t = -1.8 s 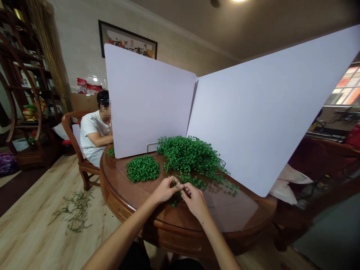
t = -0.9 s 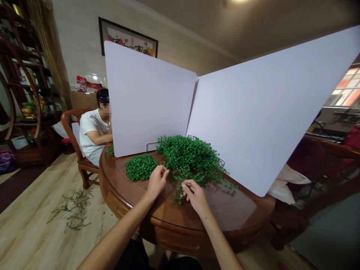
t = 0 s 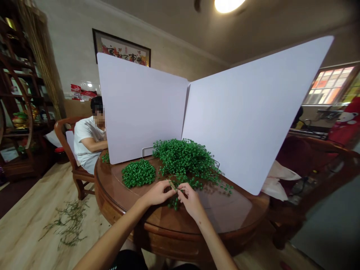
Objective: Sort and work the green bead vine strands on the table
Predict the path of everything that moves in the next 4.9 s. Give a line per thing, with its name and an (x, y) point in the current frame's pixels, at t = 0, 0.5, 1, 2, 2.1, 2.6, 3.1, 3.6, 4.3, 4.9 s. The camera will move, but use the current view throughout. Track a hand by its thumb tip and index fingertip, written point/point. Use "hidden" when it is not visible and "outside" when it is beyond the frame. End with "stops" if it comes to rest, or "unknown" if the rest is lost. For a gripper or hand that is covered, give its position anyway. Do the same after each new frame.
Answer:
left hand: (176, 189)/(175, 194) (176, 191)/(174, 194) (177, 194)/(174, 196) (156, 176)/(158, 179) (155, 175)/(156, 178) (176, 192)/(176, 193) (176, 192)/(174, 192) (175, 192)/(174, 193) (175, 194)/(173, 195) (151, 171)/(153, 172)
right hand: (177, 190)/(179, 190) (176, 193)/(176, 195) (177, 193)/(175, 195) (182, 187)/(182, 190) (182, 187)/(182, 190) (180, 189)/(180, 187) (177, 192)/(178, 189) (174, 192)/(176, 196) (175, 195)/(178, 201) (178, 187)/(179, 193)

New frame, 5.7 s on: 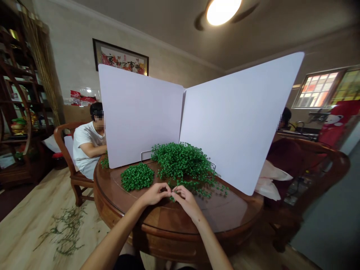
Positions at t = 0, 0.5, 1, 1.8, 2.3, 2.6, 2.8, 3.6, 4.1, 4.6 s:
green bead vine strand: (173, 194) (172, 194) (174, 194) (175, 190) (175, 192) (175, 192) (175, 192) (180, 190) (179, 190) (176, 191)
left hand: (172, 193)/(171, 195) (172, 193)/(170, 194) (173, 198)/(171, 199) (164, 181)/(164, 185) (172, 196)/(169, 195) (172, 196)/(170, 197) (172, 195)/(170, 196) (155, 177)/(156, 178) (159, 179)/(159, 182) (174, 192)/(172, 196)

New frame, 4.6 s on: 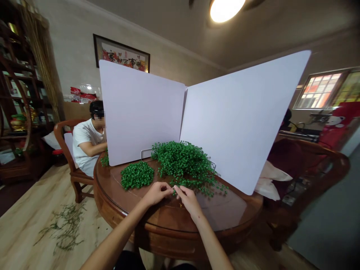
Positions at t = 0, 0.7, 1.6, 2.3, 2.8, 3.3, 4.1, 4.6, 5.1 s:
green bead vine strand: (176, 190) (176, 190) (178, 192) (182, 191) (191, 193) stops
left hand: (174, 190)/(172, 194) (176, 197)/(173, 196) (172, 193)/(170, 193) (171, 191)/(169, 191) (164, 181)/(165, 181) (173, 190)/(172, 191) (175, 196)/(173, 196) (151, 175)/(152, 175) (173, 193)/(172, 193)
right hand: (176, 185)/(176, 196) (176, 188)/(175, 188) (175, 190)/(173, 192) (178, 186)/(175, 190) (176, 187)/(175, 190) (175, 189)/(172, 189) (175, 191)/(174, 192) (177, 187)/(177, 189) (175, 189)/(175, 189)

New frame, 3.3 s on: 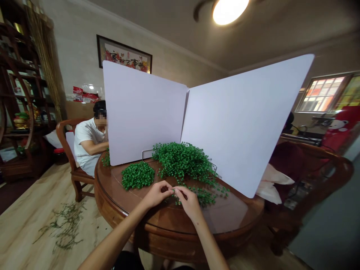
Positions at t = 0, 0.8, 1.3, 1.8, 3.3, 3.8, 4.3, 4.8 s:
left hand: (174, 191)/(173, 192) (176, 197)/(173, 197) (152, 175)/(153, 175) (174, 194)/(172, 194) (150, 177)/(152, 176) (159, 184)/(162, 185) (167, 184)/(170, 184) (176, 195)/(174, 196)
right hand: (176, 190)/(173, 190) (176, 193)/(174, 193) (177, 188)/(177, 190) (176, 190)/(175, 190) (180, 186)/(179, 189) (186, 185)/(184, 187) (184, 185)/(183, 187) (179, 188)/(178, 190)

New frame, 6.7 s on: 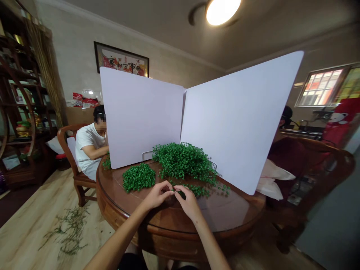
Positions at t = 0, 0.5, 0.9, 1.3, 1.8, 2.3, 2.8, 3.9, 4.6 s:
green bead vine strand: (189, 191) (190, 193) (192, 193) (192, 194) (191, 192) (190, 192) (190, 192) (191, 190) (198, 197)
left hand: (175, 192)/(173, 193) (175, 196)/(173, 195) (159, 178)/(158, 179) (158, 178)/(158, 180) (176, 194)/(177, 194) (175, 196)/(174, 195) (174, 192)/(174, 195) (168, 186)/(168, 187) (140, 169)/(140, 167)
right hand: (176, 192)/(173, 188) (177, 192)/(175, 194) (177, 188)/(175, 190) (177, 188)/(175, 188) (178, 188)/(174, 190) (178, 190)/(173, 190) (177, 191)/(174, 191) (182, 186)/(182, 187) (203, 187)/(201, 186)

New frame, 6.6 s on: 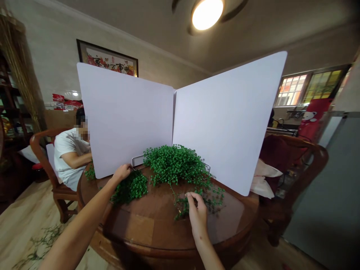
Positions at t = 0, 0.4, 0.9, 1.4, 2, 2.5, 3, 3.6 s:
green bead vine strand: (194, 202) (193, 204) (193, 204) (194, 203) (193, 203) (195, 202) (192, 204) (180, 206)
left hand: (129, 169)/(132, 169) (105, 177)/(106, 177) (113, 179)/(117, 177) (128, 172)/(131, 171) (134, 169)/(136, 169) unknown
right hand: (189, 194)/(187, 195) (188, 195)/(186, 196) (188, 195)/(186, 196) (189, 194)/(187, 195) (188, 194)/(186, 195) (188, 194)/(186, 195) (190, 192)/(187, 193) (178, 196)/(182, 185)

